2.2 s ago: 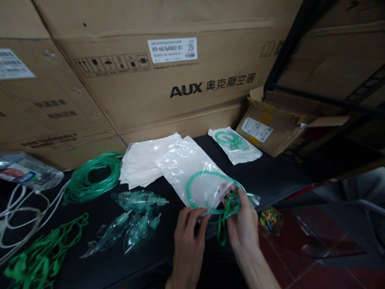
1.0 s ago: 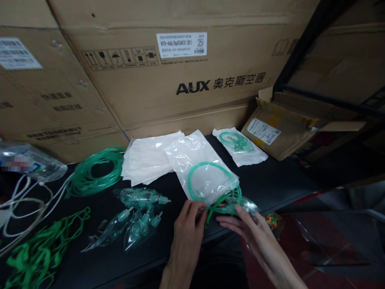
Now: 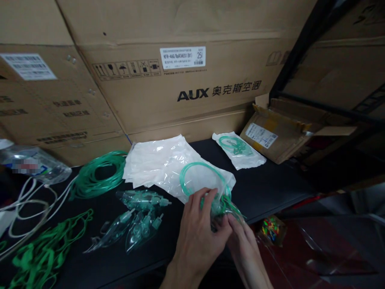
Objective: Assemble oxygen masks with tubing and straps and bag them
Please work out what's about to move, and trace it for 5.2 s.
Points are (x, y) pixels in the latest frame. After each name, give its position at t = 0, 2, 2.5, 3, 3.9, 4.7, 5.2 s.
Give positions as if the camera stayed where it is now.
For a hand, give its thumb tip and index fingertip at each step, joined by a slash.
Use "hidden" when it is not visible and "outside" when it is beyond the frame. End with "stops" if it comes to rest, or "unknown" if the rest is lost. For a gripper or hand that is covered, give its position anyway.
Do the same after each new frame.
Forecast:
clear and white packaging pouch: (200, 178) (219, 176) (218, 192) (250, 147) hidden (244, 149) (244, 149)
oxygen mask with green strap and tubing: (221, 202) hidden (222, 201) (249, 147) hidden (231, 159) (231, 159)
left hand: (215, 216)/(218, 191) (250, 241)/(253, 240) (208, 194)/(204, 186) (231, 157)/(231, 158) (231, 154)/(226, 152) (236, 176)/(230, 171) (142, 247)/(136, 237)

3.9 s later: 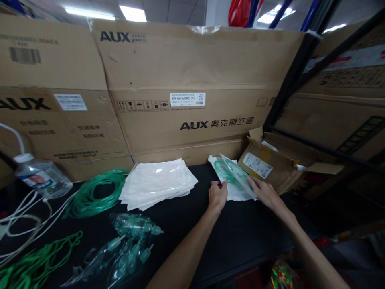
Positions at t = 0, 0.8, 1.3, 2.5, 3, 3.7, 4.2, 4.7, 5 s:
clear green oxygen mask: (138, 226) (138, 226) (138, 226) hidden (184, 225) (182, 230) (182, 229) (181, 231) (180, 236)
small metal nose clip: hidden hidden hidden hidden hidden (93, 265) (90, 249) (112, 272) (141, 269)
left hand: (228, 182)/(224, 179) (232, 208)/(226, 200) (125, 285)/(121, 270) outside/(113, 277) (76, 288)/(84, 270) (91, 272)/(95, 256) (90, 263)/(90, 259) (104, 288)/(105, 285) (138, 274)/(140, 281)

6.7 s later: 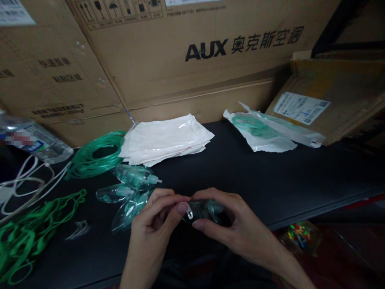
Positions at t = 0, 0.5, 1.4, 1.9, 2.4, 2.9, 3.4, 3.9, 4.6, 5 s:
clear green oxygen mask: (206, 211) (207, 209) (205, 207) (205, 206) (205, 208) (209, 209) (210, 211) (216, 213) (204, 206) (207, 208)
small metal nose clip: (189, 212) (190, 209) (184, 208) (188, 207) (187, 208) (190, 205) (195, 206) (194, 201) (189, 200) (193, 202)
left hand: (184, 203)/(189, 201) (186, 205)/(187, 199) (183, 203)/(183, 199) (186, 207)/(186, 200) (186, 205)/(186, 199) (188, 202)/(188, 204) (186, 202)/(189, 211) (200, 208)/(200, 207) (190, 200)/(193, 213) (190, 206)/(198, 207)
right hand: (190, 226)/(188, 207) (193, 220)/(194, 206) (201, 224)/(193, 197) (200, 220)/(193, 197) (201, 224)/(192, 198) (200, 222)/(193, 199) (197, 220)/(195, 203) (202, 215)/(197, 202) (208, 207)/(195, 190) (207, 230)/(204, 202)

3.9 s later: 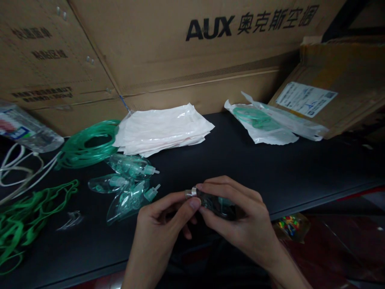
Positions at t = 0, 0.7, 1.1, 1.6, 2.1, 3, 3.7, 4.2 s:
clear green oxygen mask: (215, 204) (204, 197) (207, 199) (200, 200) (198, 198) (194, 196) (192, 193) (190, 193)
left hand: (199, 199)/(198, 198) (189, 191)/(191, 204) (189, 197)/(197, 198) (189, 189)/(191, 183) (192, 192)/(189, 185) (189, 185)/(190, 182) (185, 184)/(181, 185) (184, 186)/(179, 189)
right hand: (201, 206)/(196, 193) (209, 198)/(194, 181) (207, 221)/(204, 193) (204, 192)/(199, 202) (203, 196)/(200, 203) (200, 196)/(191, 191) (195, 197)/(200, 189) (194, 198)/(193, 189)

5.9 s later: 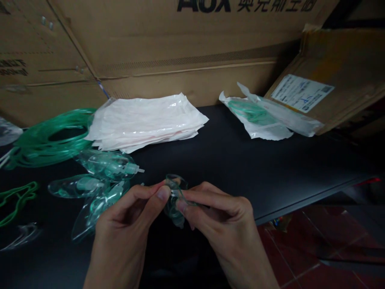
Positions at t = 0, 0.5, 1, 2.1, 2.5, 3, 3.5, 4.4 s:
clear green oxygen mask: (176, 200) (176, 198) (177, 198) (179, 199) (179, 198) (179, 195) (180, 196) (183, 192)
small metal nose clip: (175, 193) (173, 194) (174, 196) (180, 201) (179, 199) stops
left hand: (169, 187)/(165, 197) (166, 190)/(161, 197) (168, 188)/(163, 199) (174, 193)/(168, 190) (171, 190)/(168, 199) (174, 187)/(170, 201) (172, 187)/(170, 198) (174, 186)/(166, 198)
right hand: (176, 205)/(173, 193) (175, 206)/(174, 190) (174, 211)/(176, 193) (181, 209)/(180, 196) (181, 207)/(182, 196) (184, 206)/(180, 190) (184, 207)/(179, 195) (184, 208)/(186, 198)

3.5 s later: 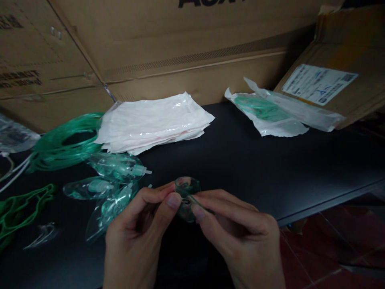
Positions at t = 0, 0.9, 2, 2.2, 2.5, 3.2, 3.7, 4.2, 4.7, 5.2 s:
clear green oxygen mask: (188, 199) (191, 195) (188, 192) (188, 192) (188, 193) (192, 199) (192, 201) (194, 195) (191, 194) (191, 202)
small metal nose clip: (186, 201) (188, 202) (188, 197) (189, 197) (186, 198) (192, 208) (189, 199) (191, 195) (189, 195) (190, 202)
left hand: (179, 189)/(177, 201) (181, 189)/(174, 202) (179, 194)/(175, 202) (177, 194)/(175, 203) (179, 190)/(176, 196) (187, 196)/(183, 186) (183, 193)/(178, 188) (184, 194)/(181, 186) (183, 194)/(178, 190) (183, 198)/(181, 194)
right hand: (192, 210)/(188, 200) (193, 211)/(195, 203) (189, 208)/(193, 202) (187, 209)/(193, 200) (186, 207)/(190, 197) (194, 215)/(197, 205) (194, 206)/(196, 198) (195, 203)/(197, 199) (193, 204)/(192, 191) (192, 209)/(191, 199)

